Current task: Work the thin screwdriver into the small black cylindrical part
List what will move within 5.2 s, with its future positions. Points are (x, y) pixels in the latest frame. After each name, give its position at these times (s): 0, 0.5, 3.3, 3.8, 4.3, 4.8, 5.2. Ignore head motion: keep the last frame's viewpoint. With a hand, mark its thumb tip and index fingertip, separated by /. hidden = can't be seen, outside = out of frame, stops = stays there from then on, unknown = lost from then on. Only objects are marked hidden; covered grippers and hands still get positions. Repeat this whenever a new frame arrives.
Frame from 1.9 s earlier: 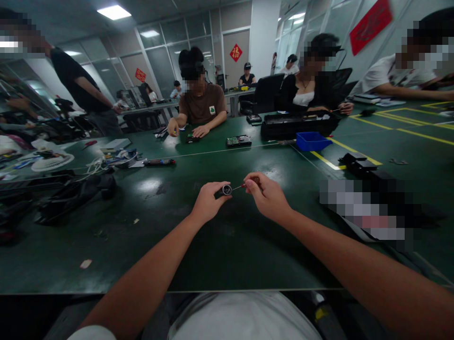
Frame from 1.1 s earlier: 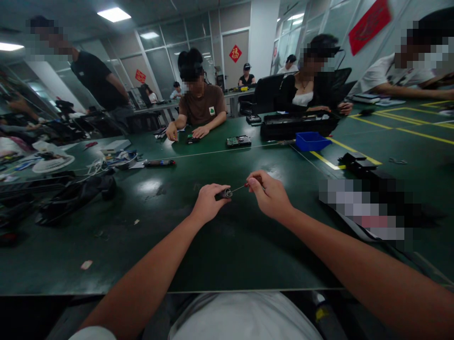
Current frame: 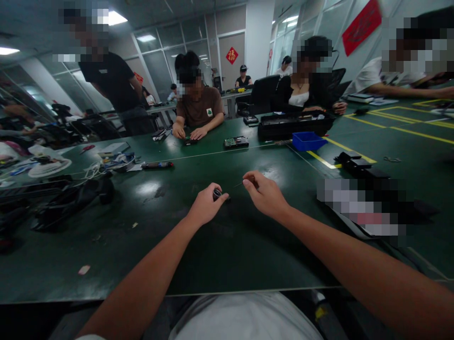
small black cylindrical part: (217, 194) (225, 199) hidden hidden hidden (168, 195) (218, 184)
left hand: (226, 194)/(222, 191) (228, 201)/(229, 199) unknown

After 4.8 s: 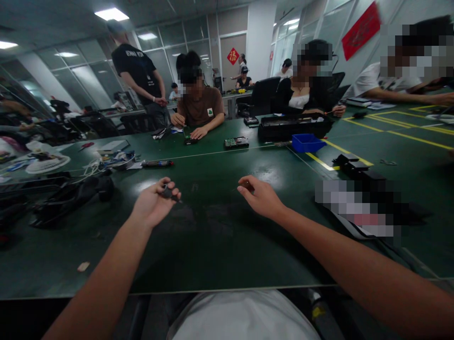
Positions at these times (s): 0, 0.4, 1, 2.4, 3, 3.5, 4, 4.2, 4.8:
small black cylindrical part: (168, 194) (218, 183) (222, 190) stops
left hand: (167, 189)/(167, 181) (225, 189)/(223, 178) (225, 195)/(228, 183) stops
right hand: (239, 188)/(237, 185) (241, 186)/(239, 184) (245, 182)/(243, 180) (243, 181)/(246, 184) (246, 178)/(243, 185) (249, 178)/(245, 182) (248, 178)/(242, 180) (248, 178)/(245, 175) (253, 171)/(249, 175)

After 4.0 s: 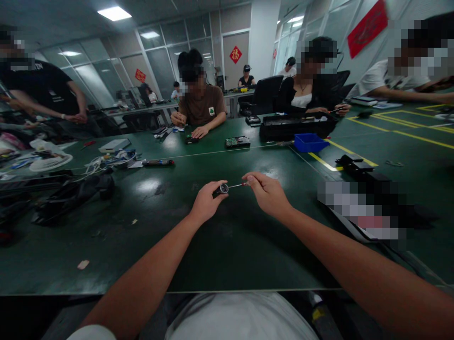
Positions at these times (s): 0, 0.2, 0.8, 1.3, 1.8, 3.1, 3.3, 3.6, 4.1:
right hand: (249, 178)/(243, 180) (248, 178)/(245, 175) (254, 171)/(250, 175) (250, 176)/(247, 177) (246, 179)/(246, 183) (254, 170)/(251, 175) (250, 173)/(248, 177) (252, 173)/(248, 176) (248, 179)/(244, 181)

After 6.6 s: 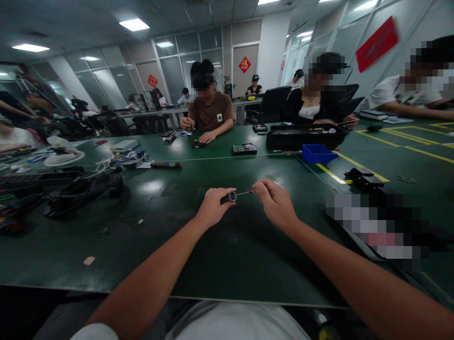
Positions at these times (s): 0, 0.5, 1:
right hand: (257, 185)/(252, 190) (262, 177)/(260, 184) (260, 180)/(257, 184)

